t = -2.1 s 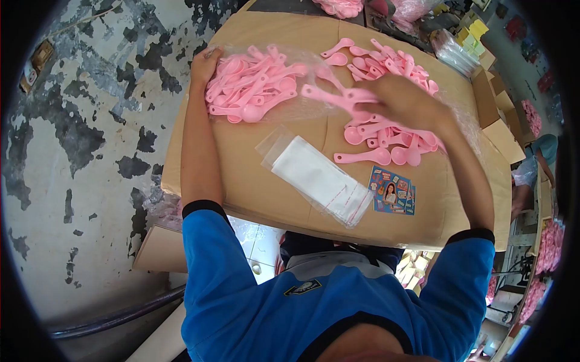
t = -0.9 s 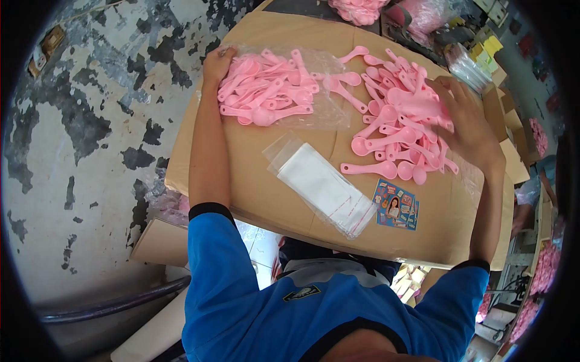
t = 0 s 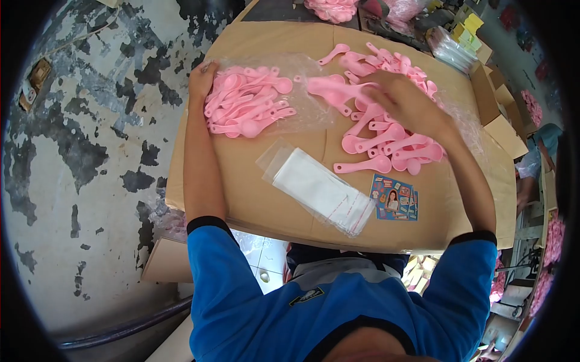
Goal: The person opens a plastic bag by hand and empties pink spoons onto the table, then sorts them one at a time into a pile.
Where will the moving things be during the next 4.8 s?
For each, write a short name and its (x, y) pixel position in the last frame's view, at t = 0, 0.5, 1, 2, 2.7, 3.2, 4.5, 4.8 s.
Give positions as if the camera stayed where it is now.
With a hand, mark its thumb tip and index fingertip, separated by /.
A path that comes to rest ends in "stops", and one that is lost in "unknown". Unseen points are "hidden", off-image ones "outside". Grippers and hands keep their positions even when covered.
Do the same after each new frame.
clear plastic bag of pink spoons: (263, 96) (263, 97) (260, 98) (260, 99) (263, 99) (256, 100) (241, 99) (244, 100)
right hand: (368, 90)/(363, 85) (351, 105)/(342, 97) (319, 110)/(315, 102) (327, 118)/(313, 109) (350, 109)/(336, 98) (306, 118)/(304, 112) (249, 104)/(243, 104) (258, 121)/(247, 119)

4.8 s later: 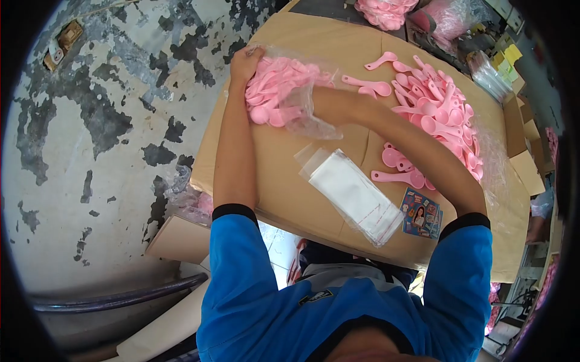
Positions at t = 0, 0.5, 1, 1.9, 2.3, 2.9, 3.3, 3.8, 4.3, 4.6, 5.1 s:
clear plastic bag of pink spoons: (285, 91) (297, 88) (298, 88) (297, 88) (298, 88) (291, 90) (291, 88) (299, 87) (299, 88) (288, 89) (302, 83)
handful of pink spoons: (292, 107) (320, 102) (438, 116) hidden hidden hidden hidden hidden hidden hidden hidden
handful of pink spoons: hidden hidden hidden hidden hidden hidden hidden (350, 106) (336, 110) (305, 114) (377, 95)
right hand: (300, 114)/(289, 111) (345, 108)/(343, 103) (444, 109)/(439, 94) (399, 118)/(388, 101) (399, 119)/(389, 103) (321, 118)/(326, 113) (335, 116)/(335, 111) (384, 106)/(379, 96) (369, 113)/(357, 104) (332, 117)/(328, 111) (400, 116)/(395, 100)

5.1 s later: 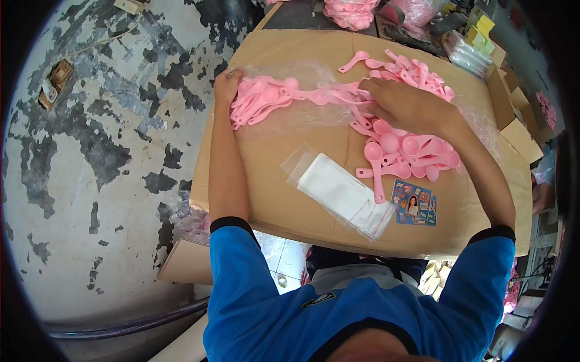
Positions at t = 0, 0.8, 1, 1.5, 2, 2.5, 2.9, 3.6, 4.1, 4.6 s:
clear plastic bag of pink spoons: (283, 96) (277, 96) (279, 99) (287, 97) (278, 100) (282, 102) (281, 103) (283, 105) (273, 107) (285, 102)
handful of pink spoons: hidden hidden hidden hidden (264, 111) (338, 105) (429, 92) hidden hidden hidden
right hand: (371, 111)/(365, 96) (335, 108)/(324, 101) (332, 105)/(328, 95) (424, 99)/(418, 81) (289, 119)/(277, 110) (365, 108)/(368, 106) (454, 105)/(455, 100) (400, 75)/(396, 69) (297, 131)/(300, 128) (420, 112)/(409, 91)

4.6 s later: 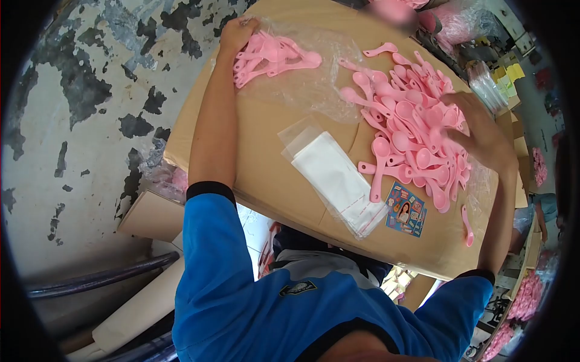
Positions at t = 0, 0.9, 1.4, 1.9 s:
handful of pink spoons: hidden hidden (291, 65) (367, 77)
right hand: (445, 126)/(441, 101) (389, 104)/(380, 84) (318, 82)/(303, 68) (376, 86)/(368, 70)

